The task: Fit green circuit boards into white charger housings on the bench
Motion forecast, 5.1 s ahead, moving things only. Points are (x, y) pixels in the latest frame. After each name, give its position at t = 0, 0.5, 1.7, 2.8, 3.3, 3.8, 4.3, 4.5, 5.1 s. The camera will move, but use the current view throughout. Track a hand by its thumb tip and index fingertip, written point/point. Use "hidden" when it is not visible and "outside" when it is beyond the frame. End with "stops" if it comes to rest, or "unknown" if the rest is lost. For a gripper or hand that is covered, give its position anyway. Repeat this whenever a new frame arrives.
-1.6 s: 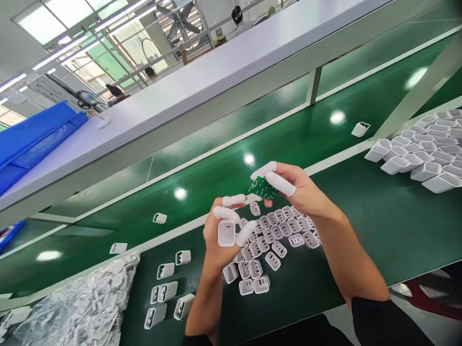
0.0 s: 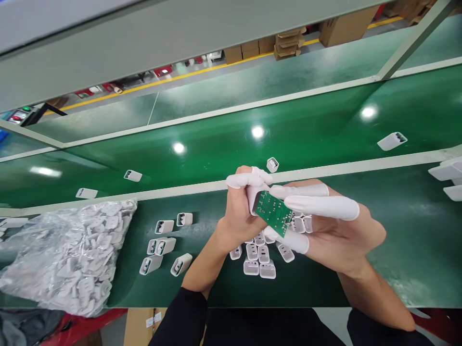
white charger housing: (256, 199) (257, 197) (265, 198) (289, 188) (286, 193) (294, 198) (286, 196) (287, 196) (216, 161)
left hand: (289, 218)/(260, 186) (290, 217)/(262, 186) (290, 218)/(274, 186) (293, 216)/(278, 185) (291, 220)/(274, 187) (297, 221)/(282, 190) (293, 225)/(276, 191) (290, 218)/(267, 185) (219, 168)/(215, 161)
right hand: (267, 233)/(293, 198) (266, 232)/(287, 199) (278, 209)/(267, 194) (296, 204)/(293, 177) (295, 213)/(293, 182) (305, 209)/(296, 189) (299, 211)/(292, 193) (296, 208)/(281, 174) (320, 194)/(308, 164)

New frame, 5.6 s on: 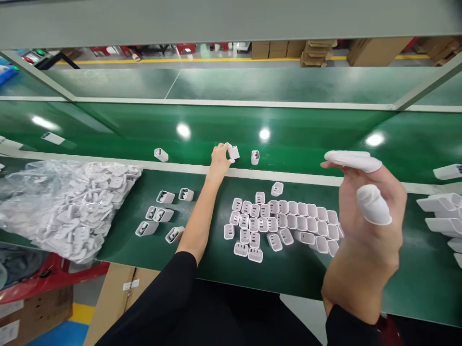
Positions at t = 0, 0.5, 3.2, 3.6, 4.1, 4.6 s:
white charger housing: (233, 153) (235, 155) (46, 190) stops
white charger housing: (146, 229) (146, 229) (146, 229) (146, 229) (139, 242) (125, 296)
green circuit board: hidden hidden hidden hidden (145, 238) (138, 287)
left hand: (232, 161)/(232, 151) (229, 163)/(234, 157) (116, 290)/(116, 277) (170, 249)/(159, 241) (146, 243)/(141, 237) (133, 300)/(136, 276)
right hand: (351, 184)/(343, 159) (381, 207)/(368, 172) unknown

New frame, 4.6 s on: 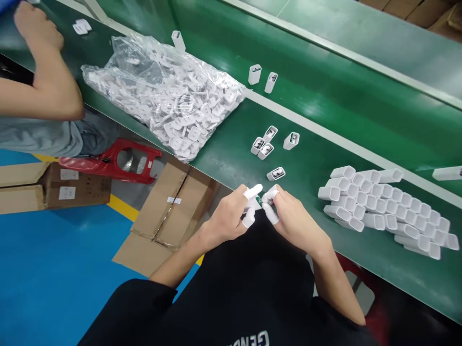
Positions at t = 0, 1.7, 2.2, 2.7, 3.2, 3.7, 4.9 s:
white charger housing: (252, 203) (288, 221) (342, 237) (338, 236) stops
green circuit board: (260, 201) (313, 219) (370, 260) (360, 249) (353, 247) stops
left hand: (251, 209)/(262, 191) (297, 242)/(290, 206) (312, 237)/(345, 220) (317, 240)/(347, 222) (316, 237)/(348, 221) stops
right hand: (265, 205)/(272, 213) (314, 228)/(330, 212) (351, 276)/(402, 256) (345, 267)/(392, 250) (336, 263)/(386, 248) (337, 262)/(385, 248) (335, 257)/(380, 244)

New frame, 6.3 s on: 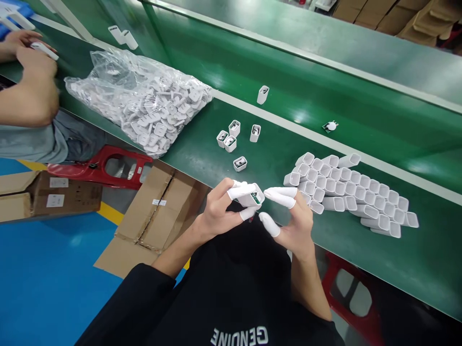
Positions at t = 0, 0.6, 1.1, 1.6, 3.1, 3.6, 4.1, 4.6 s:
white charger housing: (250, 196) (266, 184) (268, 174) (264, 165) (302, 147) (270, 177) (268, 174) (265, 172)
green circuit board: (256, 198) hidden hidden hidden (328, 142) (277, 174) hidden hidden
green circuit board: (330, 127) (330, 127) (330, 127) (330, 127) (330, 127) (330, 127) (243, 88) (290, 79)
left hand: (256, 203)/(254, 189) (277, 189)/(275, 168) (268, 195)/(258, 164) (254, 173)/(260, 160) (319, 166)/(347, 115) (278, 185)/(281, 167) (267, 189)/(273, 169) (276, 191)/(271, 169)
right hand: (260, 211)/(264, 192) (277, 196)/(281, 178) (277, 181)/(269, 163) (272, 159)/(263, 152) (345, 157)/(359, 153) (296, 162)/(296, 162) (241, 96)/(242, 88) (285, 87)/(286, 80)

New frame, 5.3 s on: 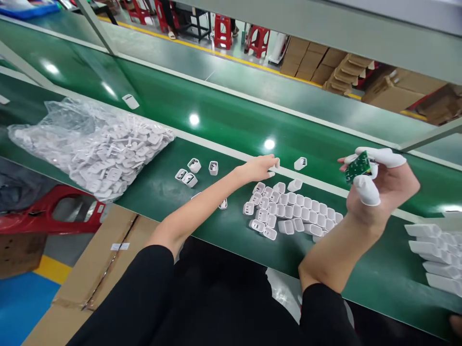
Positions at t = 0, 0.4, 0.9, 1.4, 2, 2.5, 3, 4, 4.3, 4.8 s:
green circuit board: (358, 168) (389, 177) (352, 183) (285, 195) (285, 197) (281, 195) (272, 188) hidden hidden hidden
white charger housing: (295, 185) (299, 180) (303, 179) (261, 188) (261, 190) (260, 191) (259, 190) (257, 194) (270, 199) (269, 189)
left hand: (269, 175)/(276, 172) (288, 185)/(300, 182) (295, 192)/(310, 165) (263, 201)/(278, 173) (265, 204)/(280, 176) (263, 203)/(280, 175) (266, 203)/(274, 174) (260, 216)/(263, 170) (263, 230)/(263, 183) (273, 204)/(258, 187)
right hand: (353, 174)/(361, 155) (357, 188)/(395, 160) (324, 196)/(350, 167) (276, 211)/(292, 187) (274, 216)/(289, 190) (271, 218)/(282, 189) (266, 212)/(286, 173) (257, 205)/(269, 190) (278, 234)/(272, 184) (275, 181)/(261, 182)

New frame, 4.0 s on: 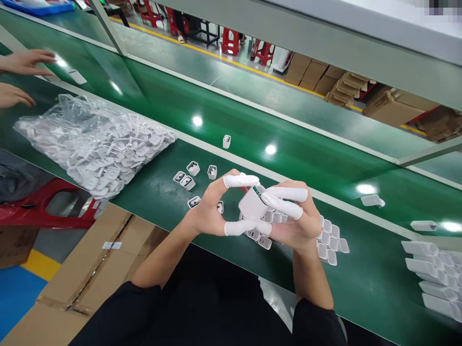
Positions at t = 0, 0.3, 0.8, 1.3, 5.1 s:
white charger housing: (252, 205) (264, 210) (265, 199) (266, 200) hidden
left hand: (255, 226)/(259, 181) (256, 241)/(259, 193) (268, 214)/(254, 196) (262, 212)/(252, 196) (250, 228)/(233, 229)
right hand: (251, 214)/(264, 202) (270, 247)/(268, 195) (271, 192)/(258, 191) (262, 189)/(261, 194) unknown

